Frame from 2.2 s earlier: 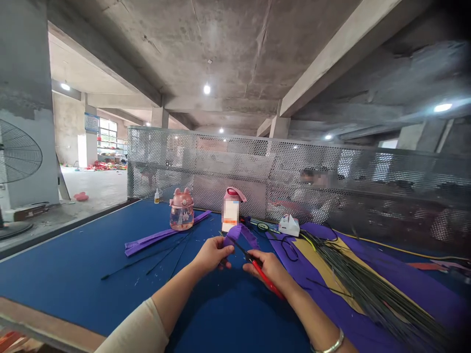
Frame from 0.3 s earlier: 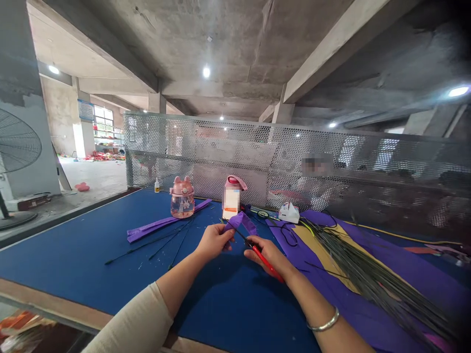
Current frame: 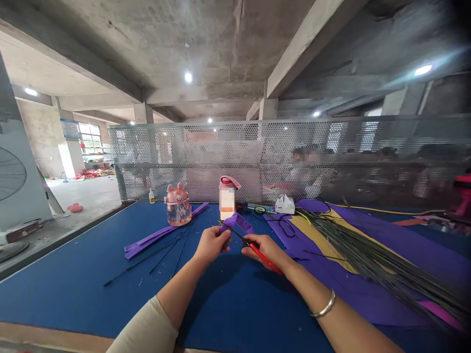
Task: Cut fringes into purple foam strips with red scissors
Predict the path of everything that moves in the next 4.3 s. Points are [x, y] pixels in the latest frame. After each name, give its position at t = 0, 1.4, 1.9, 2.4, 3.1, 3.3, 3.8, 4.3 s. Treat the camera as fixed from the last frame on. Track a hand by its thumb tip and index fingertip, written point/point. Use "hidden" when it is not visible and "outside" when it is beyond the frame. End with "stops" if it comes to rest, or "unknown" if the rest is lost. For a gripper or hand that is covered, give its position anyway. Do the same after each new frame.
red and yellow handled scissors: [252, 247] [253, 246] [252, 246] [253, 246] [256, 243] [260, 248] [266, 251] [259, 254]
right hand: [240, 252]/[243, 250] [243, 256]/[244, 248] [240, 252]/[244, 253] [241, 251]/[245, 253] [245, 247]/[245, 249] [249, 251]/[248, 249] [253, 257]/[251, 244] [245, 260]/[246, 240]

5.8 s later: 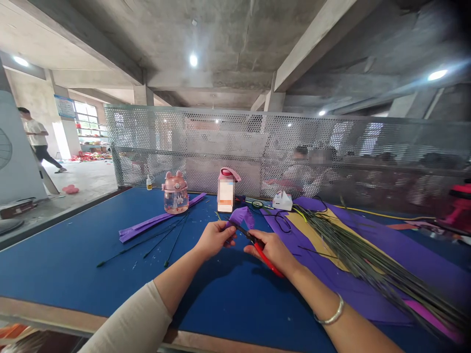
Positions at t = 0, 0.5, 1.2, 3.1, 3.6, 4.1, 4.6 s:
red and yellow handled scissors: [256, 246] [256, 246] [258, 247] [263, 272] [263, 273] stops
fringed purple foam strip: [241, 215] [242, 215] [240, 214] [235, 222] [239, 227] [239, 222] [236, 219]
left hand: [239, 227]/[236, 234] [239, 228]/[235, 234] [238, 226]/[234, 230] [217, 217]/[217, 221] [219, 218]/[217, 221] stops
right hand: [243, 248]/[245, 240] [245, 247]/[245, 242] [244, 256]/[245, 236] [277, 288]/[264, 268] unknown

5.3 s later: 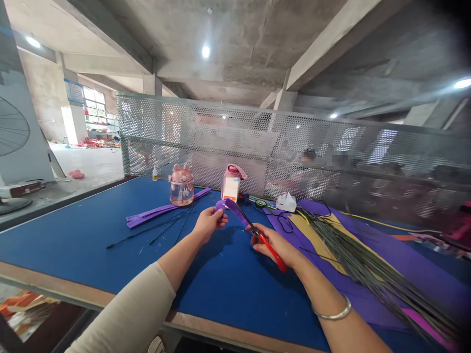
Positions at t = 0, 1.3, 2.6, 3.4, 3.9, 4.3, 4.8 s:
fringed purple foam strip: [235, 209] [248, 206] stops
left hand: [226, 208]/[224, 212] [239, 217]/[235, 221] [236, 214]/[233, 218] [241, 213]/[237, 217] stops
right hand: [252, 247]/[248, 233] [245, 241]/[248, 238] [244, 236]/[246, 240] [246, 236]/[240, 223] [246, 238]/[239, 230] [248, 237]/[239, 232] [243, 234]/[240, 234]

